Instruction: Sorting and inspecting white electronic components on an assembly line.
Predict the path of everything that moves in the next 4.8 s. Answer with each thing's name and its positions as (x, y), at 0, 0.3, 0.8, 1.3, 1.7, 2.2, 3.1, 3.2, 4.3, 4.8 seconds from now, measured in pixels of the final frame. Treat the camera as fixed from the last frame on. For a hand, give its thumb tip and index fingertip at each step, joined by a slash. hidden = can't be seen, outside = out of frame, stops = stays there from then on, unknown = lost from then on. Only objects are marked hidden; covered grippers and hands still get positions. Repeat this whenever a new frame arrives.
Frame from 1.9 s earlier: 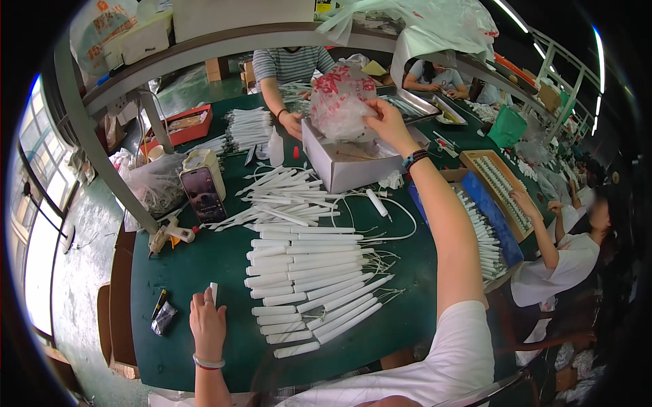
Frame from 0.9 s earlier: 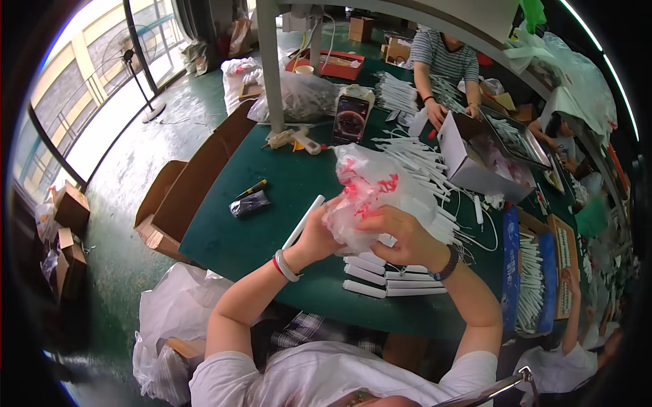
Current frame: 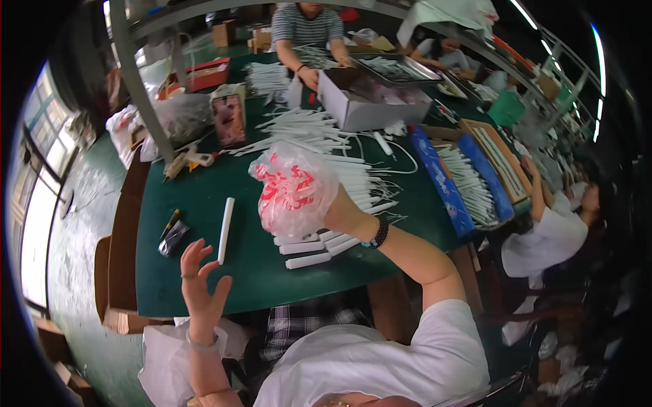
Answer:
clear plastic bag with red print: (293, 190) (411, 139) (446, 136) (450, 136) (448, 135) (442, 138) (452, 122) stops
left hand: (226, 279)/(201, 244) (239, 280)/(229, 249) (248, 263)/(242, 232) (242, 256)/(234, 223) (237, 255)/(226, 225) (236, 257)/(227, 230) (264, 237)/(265, 227) (250, 248)/(254, 243) (275, 236)/(275, 220) (256, 249)/(265, 246)
right hand: (296, 211)/(291, 187) (418, 151)/(429, 127) (441, 152)/(449, 144) (443, 142)/(459, 125) (449, 132)/(453, 122) (433, 138)/(440, 127) (374, 103)/(375, 101) (369, 106)/(369, 104) (380, 107)/(382, 105) (376, 109)/(377, 112)

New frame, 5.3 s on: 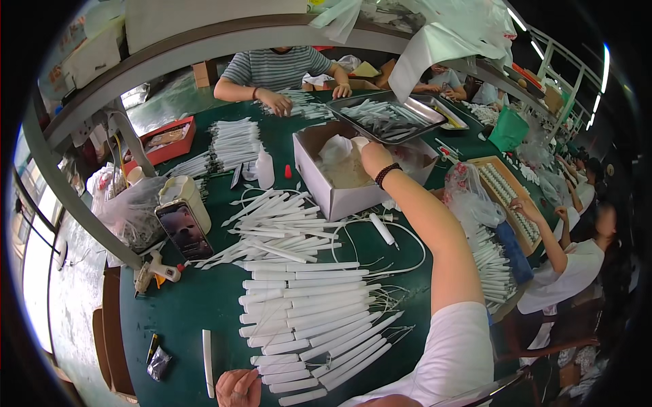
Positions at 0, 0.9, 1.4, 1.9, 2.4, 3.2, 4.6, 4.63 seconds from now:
crumpled white tissue: (335, 150) (335, 150) (332, 164) (347, 151) (413, 215) (402, 211) stops
pale yellow tray of small white parts: (346, 171) (346, 171) (346, 171) (346, 171) (346, 171) (346, 171) (356, 160) (358, 159)
left hand: (259, 383)/(254, 371) (237, 379)/(242, 382) (257, 386)/(254, 378) (260, 397)/(251, 376) (264, 391)/(260, 381) (261, 389)/(258, 378) (264, 393)/(264, 384) (263, 392)/(263, 380)
right hand: (367, 153)/(367, 155) (364, 156)/(365, 158) (340, 170)/(340, 168) (362, 155)/(364, 146) (415, 214)/(416, 214) (367, 165)/(367, 158) (364, 148)/(366, 148) (366, 147)/(368, 148)

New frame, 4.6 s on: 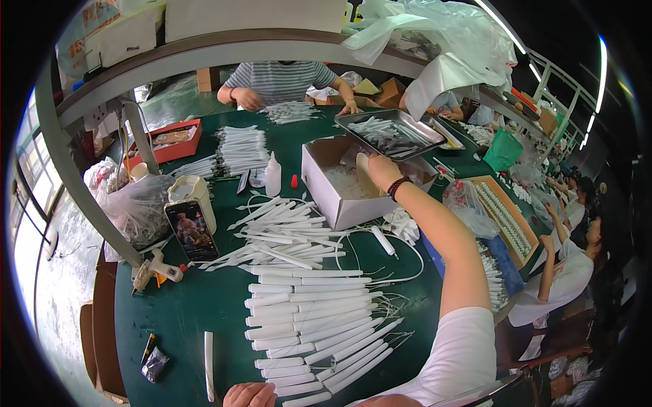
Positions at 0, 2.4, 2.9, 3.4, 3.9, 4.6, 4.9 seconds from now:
pale yellow tray of small white parts: (365, 173) (344, 170) (352, 175) (347, 160) (387, 222) (427, 311) (425, 329)
left hand: (266, 395)/(266, 384) (274, 395)/(271, 385) (275, 393)/(273, 381) (276, 391)/(274, 383) (273, 391)/(275, 385) outside/(306, 391) outside/(325, 383)
right hand: (371, 162)/(373, 163) (374, 185)/(367, 182) (379, 186)/(370, 178) (375, 176)/(368, 164) (423, 237)/(413, 220) (453, 323)/(452, 310) (430, 331)/(433, 314)

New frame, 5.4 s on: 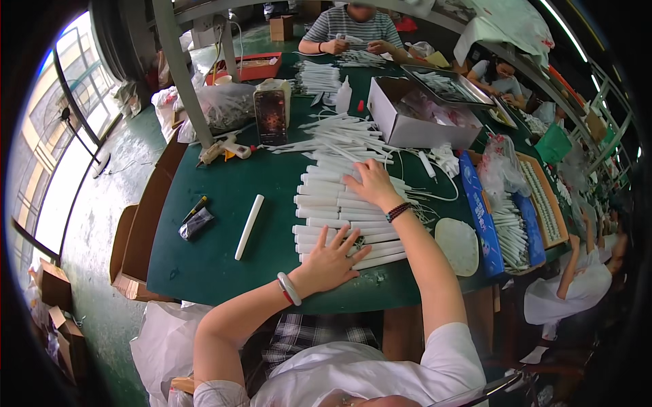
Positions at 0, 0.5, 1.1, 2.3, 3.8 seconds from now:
bunch of white electronic candles with wires: (346, 216) (343, 218) (307, 217) stops
small remote in a shiny wrapper: (196, 224) (196, 224) (196, 224) (203, 218) (214, 190)
yellow and black utility knife: (195, 209) (195, 209) (195, 209) (202, 205) (219, 176)
left hand: (359, 274)/(372, 247) (359, 272)/(373, 246) (321, 276)/(334, 249) (206, 228)/(200, 217) (213, 191)/(209, 180)
right hand: (346, 180)/(358, 168) (336, 178)/(346, 165) (294, 180)/(308, 166) (355, 281)/(353, 275) (357, 280)/(356, 276)

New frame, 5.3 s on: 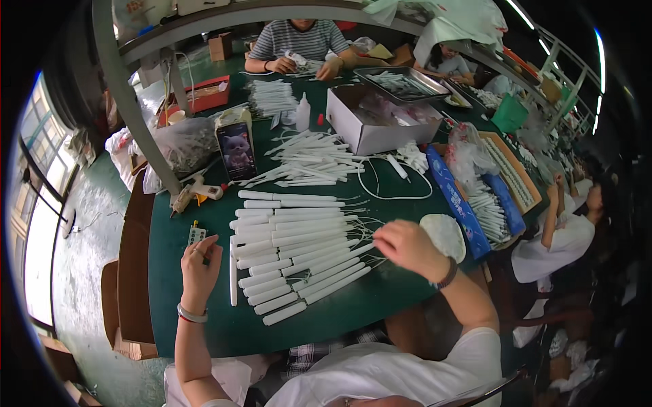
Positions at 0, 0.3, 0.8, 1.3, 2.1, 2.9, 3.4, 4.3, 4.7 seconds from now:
white cable: (407, 198) (391, 199) (402, 162) (405, 96) (325, 166) (288, 202) (299, 218) (308, 224) (281, 198)
short white tube with thin wire: (397, 167) (397, 167) (399, 167) (407, 173) (388, 187) stops
left hand: (216, 249)/(214, 239) (208, 253)/(207, 244) (204, 253)/(204, 245) (243, 217)/(246, 209) (284, 140)/(307, 150) (180, 186)/(207, 191) (206, 207)/(226, 213) (248, 229)/(259, 227) (223, 218)/(235, 215)
right hand: (378, 243)/(381, 239) (399, 191)/(404, 190) (414, 168)/(415, 166) (433, 109)/(430, 104) (386, 157)/(390, 158) (354, 160)/(354, 160) (363, 147)/(358, 140) (352, 148)/(352, 148) (337, 129)/(337, 129)

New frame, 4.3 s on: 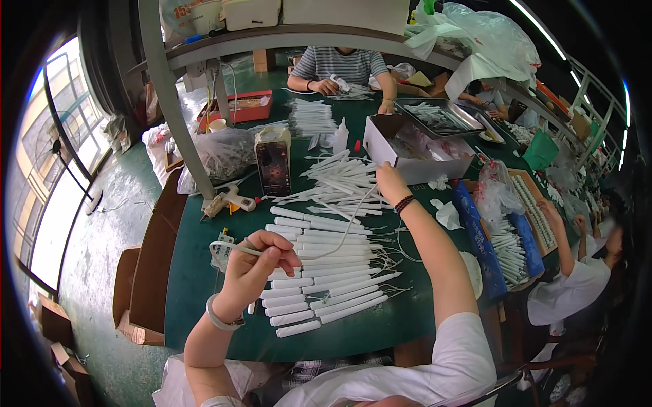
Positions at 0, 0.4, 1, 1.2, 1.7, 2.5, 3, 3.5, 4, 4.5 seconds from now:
white cable: (331, 251) (317, 231) (337, 260) (346, 254) (366, 251) (326, 246) (336, 246) (323, 234) (331, 237) (335, 228)
short white tube with thin wire: (414, 218) (414, 218) (414, 218) (414, 218) (414, 218) (414, 218) (414, 218) (414, 218) (417, 204) (438, 155)
left hand: (274, 247)/(285, 246) (252, 234)/(264, 233) (251, 244)/(261, 243) (261, 247)/(271, 247) (267, 249)/(279, 248) (240, 246)/(246, 250) (235, 249)/(243, 252) (234, 239)/(237, 246) (244, 242)/(247, 248) (253, 243)/(257, 250)
right hand: (382, 176)/(382, 176) (370, 156)/(370, 156) (396, 204)/(385, 195) (390, 197)/(388, 195) (381, 182)/(382, 178) (384, 178)/(375, 171) (374, 155)/(374, 152) (407, 158)/(406, 157) (424, 208)/(423, 204) (436, 156)/(442, 151)

